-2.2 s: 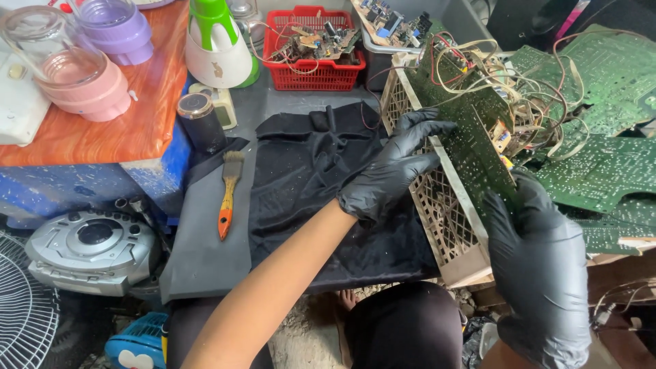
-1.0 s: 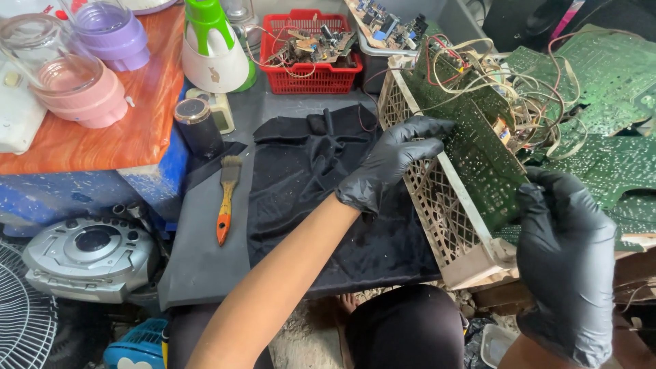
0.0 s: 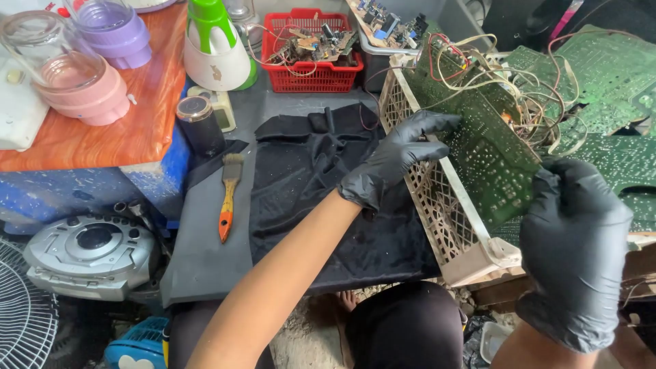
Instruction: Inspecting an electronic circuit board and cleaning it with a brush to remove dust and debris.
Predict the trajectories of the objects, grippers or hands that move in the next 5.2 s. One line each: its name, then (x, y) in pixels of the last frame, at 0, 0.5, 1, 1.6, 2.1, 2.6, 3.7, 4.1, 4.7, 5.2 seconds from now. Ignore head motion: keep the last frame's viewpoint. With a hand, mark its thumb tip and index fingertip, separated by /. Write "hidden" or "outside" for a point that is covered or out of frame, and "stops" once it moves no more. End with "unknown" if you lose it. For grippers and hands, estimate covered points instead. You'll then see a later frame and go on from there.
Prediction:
broken brown and green circuit board: (492, 162) (495, 160) (488, 161) (490, 163) (484, 149) (373, 120) (279, 200) (269, 200) (273, 210) (291, 216)
orange-handled paintbrush: (229, 196) (229, 196) (229, 196) (229, 196) (229, 196) (229, 196) (229, 196) (229, 196) (218, 171) (290, 175)
left hand: (446, 144)/(459, 118) (441, 139)/(452, 116) (438, 137)/(449, 115) (434, 138)/(448, 114) (434, 133)/(444, 111) (327, 104)/(346, 88) (229, 183)/(225, 162) (235, 203)/(215, 206) (215, 191)/(217, 182) (275, 193)/(276, 180)
right hand: (544, 172)/(535, 170) (553, 142)/(540, 145) (531, 147)/(548, 139) (544, 141)/(536, 148) (546, 132)/(527, 153) (378, 143)/(388, 121) (272, 249)/(266, 228) (279, 225)/(267, 212) (288, 195)/(277, 184) (289, 205)/(282, 173)

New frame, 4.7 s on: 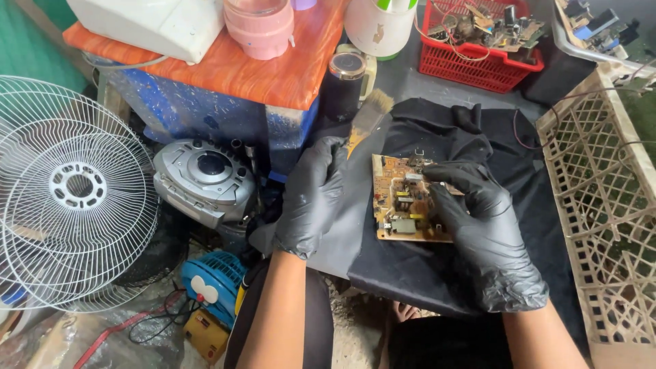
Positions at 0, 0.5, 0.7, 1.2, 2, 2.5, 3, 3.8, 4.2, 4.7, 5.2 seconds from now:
broken brown and green circuit board: (415, 198) (437, 212) (437, 212) (435, 199) (433, 197) (439, 178) (433, 177) (421, 167) (424, 175) (427, 176) (423, 164)
orange-handled paintbrush: (357, 135) (450, 166) (466, 168) (551, 152) (539, 154) (578, 160) (583, 143) (510, 171) (567, 174) (550, 187) (566, 191)
left hand: (348, 155)/(348, 147) (426, 180)/(431, 166) (457, 190)/(459, 167) (419, 202)/(404, 158) (409, 206)/(412, 171) (406, 195)/(428, 155) (400, 188)/(420, 153) (401, 180)/(401, 141) (399, 185)/(403, 147) (394, 186)/(405, 153) (386, 175)/(397, 141)
right hand: (432, 187)/(425, 171) (431, 198)/(439, 160) (455, 191)/(462, 161) (531, 142)/(528, 145) (516, 149)/(520, 142) (568, 152)/(589, 153) (576, 145)/(579, 128) (482, 153)/(489, 152) (537, 164)/(542, 166) (532, 186)/(518, 194) (556, 186)/(558, 188)

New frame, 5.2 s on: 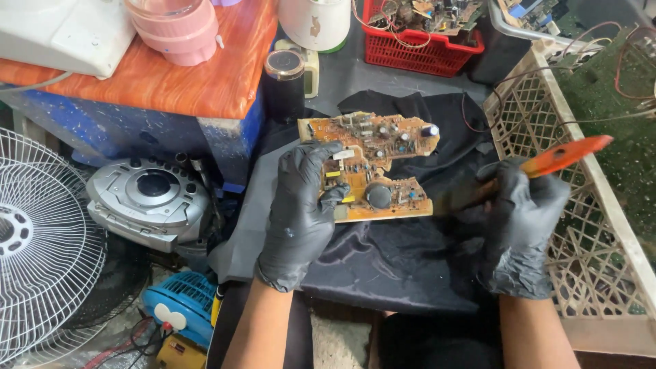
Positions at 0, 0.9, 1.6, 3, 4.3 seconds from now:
orange-handled paintbrush: (512, 176) (503, 158) (477, 149) (495, 196) (516, 174)
left hand: (333, 183)/(338, 146) (324, 193)/(352, 150) (319, 199)/(350, 152) (326, 194)/(348, 154) (333, 190)/(351, 155)
right hand: (503, 172)/(505, 174) (494, 145)/(490, 135) (469, 149)/(476, 138) (475, 184)/(472, 179) (506, 163)/(503, 162)

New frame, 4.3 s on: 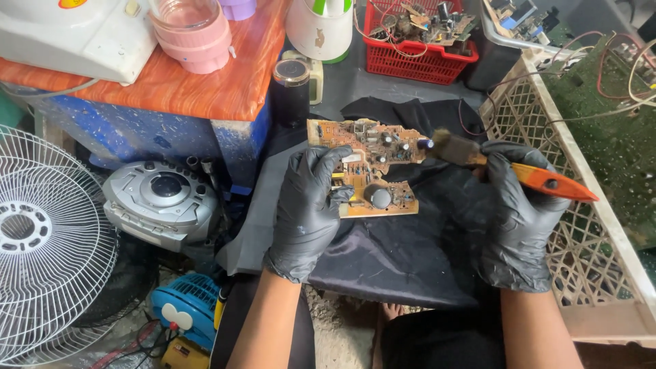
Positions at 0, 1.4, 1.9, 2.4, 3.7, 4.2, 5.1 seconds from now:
orange-handled paintbrush: (504, 167) (506, 168) (504, 178) (470, 195) (455, 193) (455, 199) (447, 197)
left hand: (334, 185)/(351, 151) (335, 184)/(354, 150) (333, 189)/(356, 151) (334, 185)/(351, 149) (353, 191)/(354, 148) (352, 190)/(351, 150) (325, 190)/(353, 149)
right hand: (495, 157)/(492, 157) (497, 156)/(498, 158) (490, 167)/(491, 165) (458, 184)/(453, 181) (432, 176)/(433, 175) (423, 178)/(426, 177) (431, 192)/(429, 181)

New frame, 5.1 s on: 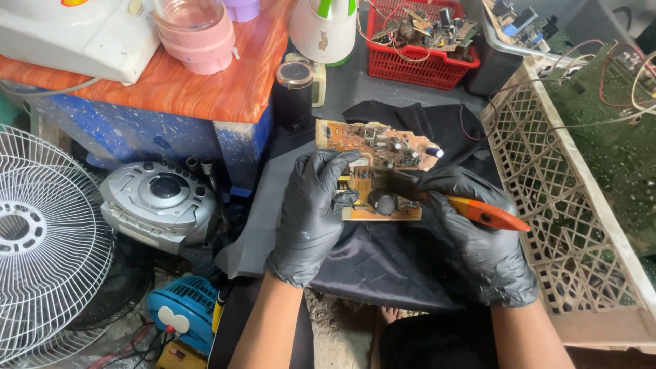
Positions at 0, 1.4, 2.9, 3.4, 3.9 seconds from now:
orange-handled paintbrush: (451, 203) (493, 202) (481, 206) (486, 200) (498, 201)
left hand: (330, 193)/(359, 154) (331, 191)/(359, 154) (349, 191)/(361, 153) (342, 186)/(360, 154) (339, 186)/(360, 154)
right hand: (436, 197)/(433, 186) (476, 195)/(474, 193) (461, 192)/(462, 190) (475, 193)/(471, 195) (480, 189)/(478, 190)

